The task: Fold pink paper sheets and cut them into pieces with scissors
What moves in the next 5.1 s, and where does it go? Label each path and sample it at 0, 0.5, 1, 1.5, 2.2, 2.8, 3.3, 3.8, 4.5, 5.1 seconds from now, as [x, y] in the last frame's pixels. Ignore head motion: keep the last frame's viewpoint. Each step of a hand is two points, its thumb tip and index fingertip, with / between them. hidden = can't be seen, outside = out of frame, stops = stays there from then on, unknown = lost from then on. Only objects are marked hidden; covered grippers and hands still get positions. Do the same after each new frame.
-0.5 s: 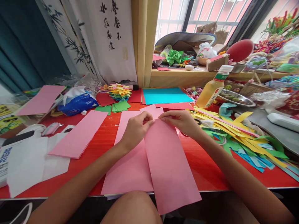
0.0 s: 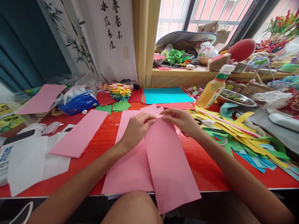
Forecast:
folded pink paper sheet: [168, 160] [167, 156] [169, 154] [170, 146] [172, 144] [175, 145] [177, 155] [175, 160] [166, 167] [149, 148]
left hand: [155, 120]/[159, 120] [153, 118]/[158, 117] [154, 118]/[153, 120] [151, 113]/[150, 113] [150, 112]/[152, 108] [150, 112]/[153, 112] [157, 120]/[158, 122] [156, 122]/[156, 126] [153, 120]/[154, 123] [136, 108]/[137, 112]
right hand: [165, 117]/[161, 116] [167, 112]/[165, 116] [167, 112]/[166, 115] [176, 106]/[175, 108] [179, 103]/[177, 103] [180, 102]/[176, 103] [169, 109]/[166, 111] [164, 114]/[164, 121] [156, 123]/[156, 129] [152, 127]/[152, 132]

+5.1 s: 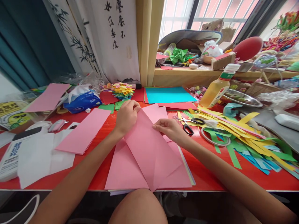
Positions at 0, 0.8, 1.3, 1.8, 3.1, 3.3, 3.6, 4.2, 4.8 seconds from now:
folded pink paper sheet: [150, 147] [130, 126] [130, 117] [163, 108] [166, 156] [166, 159] [166, 155] [176, 137] [174, 131]
left hand: [139, 107]/[140, 111] [111, 93]/[113, 95] [99, 89]/[100, 92] [124, 101]/[124, 104] [157, 120]/[157, 121] [160, 121]/[161, 123] [161, 122]/[161, 125] [163, 130]/[163, 133] [155, 127]/[154, 129]
right hand: [154, 126]/[154, 131] [153, 128]/[154, 132] [159, 120]/[160, 124] [160, 121]/[157, 117] [164, 118]/[162, 121] [162, 118]/[161, 121] [168, 112]/[167, 115] [188, 100]/[186, 103] [191, 101]/[190, 104]

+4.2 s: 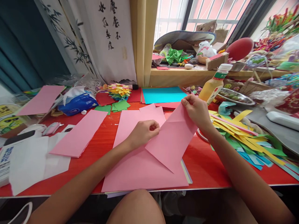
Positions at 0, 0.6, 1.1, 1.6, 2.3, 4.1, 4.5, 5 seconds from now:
folded pink paper sheet: [172, 136] [171, 130] [173, 129] [147, 152] [151, 148] [160, 129] [158, 140] [159, 140]
left hand: [159, 130]/[159, 133] [152, 127]/[151, 129] [140, 130]/[138, 133] [154, 121]/[157, 122] [159, 123]/[158, 126] [139, 110]/[139, 111] [141, 111]/[142, 116] [141, 110]/[140, 114]
right hand: [183, 100]/[182, 103] [187, 101]/[186, 104] [187, 104]/[186, 106] [160, 116]/[160, 119] [167, 111]/[167, 116] [173, 109]/[172, 110] [145, 112]/[144, 115] [143, 111]/[142, 115]

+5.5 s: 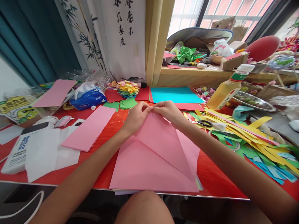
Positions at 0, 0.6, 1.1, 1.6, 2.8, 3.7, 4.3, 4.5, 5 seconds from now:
folded pink paper sheet: [166, 141] [162, 142] [154, 137] [153, 135] [155, 135] [165, 141] [160, 146] [158, 148] [150, 142]
left hand: [151, 107]/[149, 111] [143, 109]/[144, 111] [135, 105]/[139, 106] [133, 104]/[136, 105] [137, 106]/[136, 110] [149, 111]/[148, 112] [141, 117]/[143, 116] [141, 115]/[143, 116] [136, 110]/[138, 110]
right hand: [152, 109]/[151, 113] [146, 110]/[146, 115] [153, 118]/[151, 121] [165, 127]/[162, 130] [184, 113]/[179, 116] [150, 111]/[148, 113] [150, 117]/[148, 120] [151, 119]/[149, 122] [153, 124]/[152, 127]

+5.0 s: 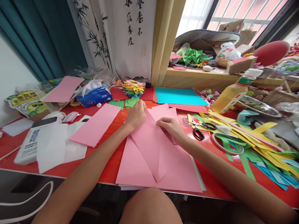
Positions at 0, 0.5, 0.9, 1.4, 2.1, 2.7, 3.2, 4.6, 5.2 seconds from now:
folded pink paper sheet: [154, 141] [153, 138] [151, 133] [156, 135] [173, 156] [168, 153] [158, 143] [157, 135] [152, 135]
left hand: [142, 110]/[144, 110] [137, 107]/[141, 106] [134, 102]/[136, 102] [138, 108]/[139, 107] [157, 114]/[156, 117] [152, 114]/[154, 115] [143, 110]/[146, 110] [139, 101]/[141, 101] [134, 99]/[135, 97]
right hand: [159, 124]/[158, 127] [164, 130]/[162, 132] [171, 135]/[170, 138] [191, 159]/[192, 164] [161, 117]/[157, 121] [162, 120]/[157, 123] [166, 128]/[162, 131] [171, 130]/[165, 131] [179, 147]/[180, 154]

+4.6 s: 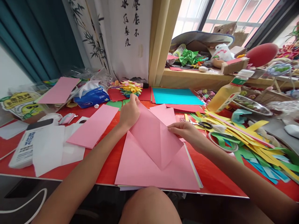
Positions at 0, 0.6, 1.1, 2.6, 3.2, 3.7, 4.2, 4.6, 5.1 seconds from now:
folded pink paper sheet: [155, 135] [150, 135] [148, 131] [175, 128] [170, 147] [171, 153] [172, 156] [176, 153] [168, 153]
left hand: [137, 102]/[138, 101] [132, 99]/[133, 97] [139, 110]/[137, 112] [165, 125]/[164, 125] [160, 130]/[159, 128] [156, 130]/[152, 133] [156, 137]/[149, 137] [160, 137]/[149, 140] [156, 128]/[153, 130]
right hand: [169, 129]/[163, 131] [176, 146]/[178, 153] [176, 135]/[184, 136] [199, 100]/[198, 101] [182, 122]/[184, 124] [183, 135]/[183, 132] [180, 140]/[186, 137] [177, 121]/[177, 122] [176, 115]/[174, 115]

